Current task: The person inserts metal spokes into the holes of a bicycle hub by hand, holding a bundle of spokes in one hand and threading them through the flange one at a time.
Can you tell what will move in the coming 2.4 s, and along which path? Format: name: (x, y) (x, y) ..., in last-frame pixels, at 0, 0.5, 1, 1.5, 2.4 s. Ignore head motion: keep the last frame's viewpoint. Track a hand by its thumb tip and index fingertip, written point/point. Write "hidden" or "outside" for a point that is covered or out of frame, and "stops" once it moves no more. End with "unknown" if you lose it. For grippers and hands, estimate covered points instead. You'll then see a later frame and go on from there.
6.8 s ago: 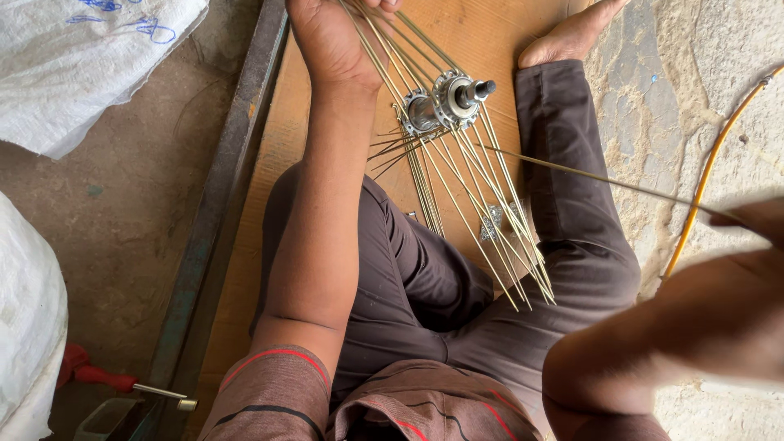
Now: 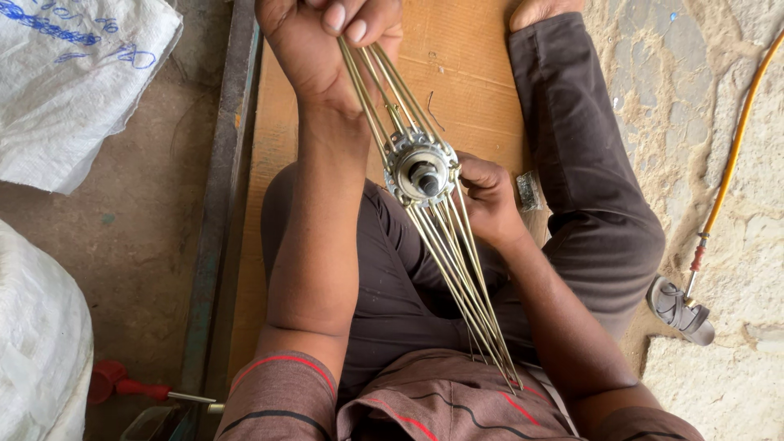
right hand: (436, 185)/(431, 172) (428, 185)/(429, 177) (429, 193)/(424, 178) (439, 202)/(425, 182) (437, 192)/(430, 181)

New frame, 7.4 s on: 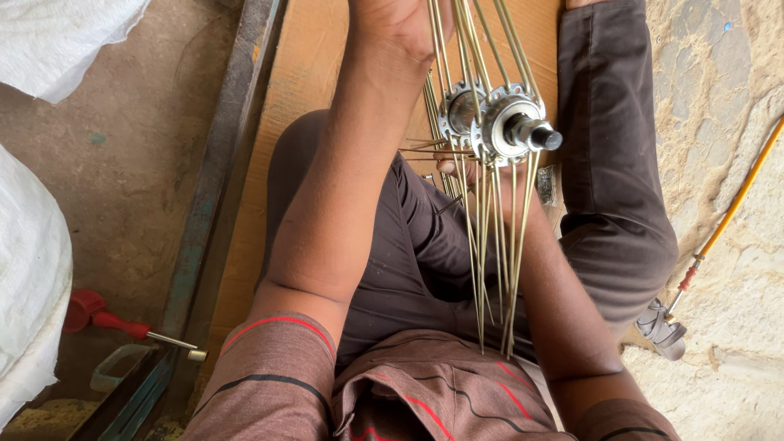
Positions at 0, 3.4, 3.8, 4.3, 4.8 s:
metal bicycle hub with spokes: hidden (507, 11) (537, 72) (517, 189) (544, 220)
right hand: (441, 162)/(444, 155) (550, 148)/(562, 139) outside outside (582, 62)/(582, 72)

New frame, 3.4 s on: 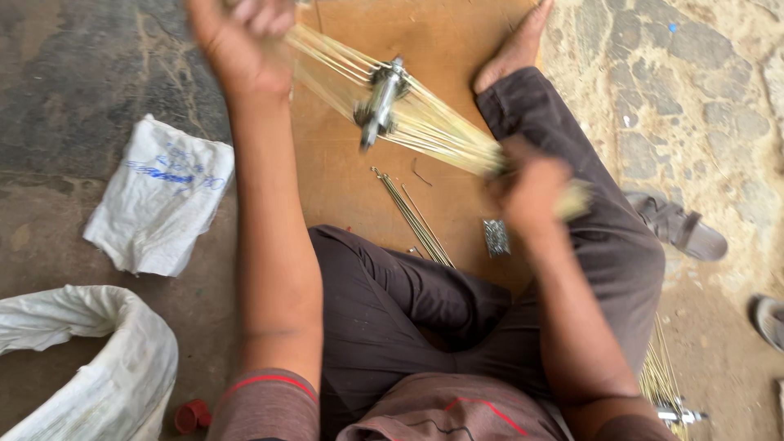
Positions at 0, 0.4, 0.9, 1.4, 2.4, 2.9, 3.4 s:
metal bicycle hub with spokes: (383, 103) (453, 122) (452, 213) (387, 228) (373, 193) (369, 184) (368, 183)
single metal spoke: hidden hidden hidden hidden (498, 155) (472, 177) (441, 178)
left hand: outside/(216, 28) (309, 131)/(318, 144) (462, 103)/(466, 65) (331, 70)/(334, 84) unknown
right hand: (485, 171)/(492, 161) (656, 51)/(653, 92) (587, 46)/(595, 60) (502, 96)/(507, 103) (603, 123)/(570, 130) (479, 176)/(498, 168) (437, 176)/(473, 168)

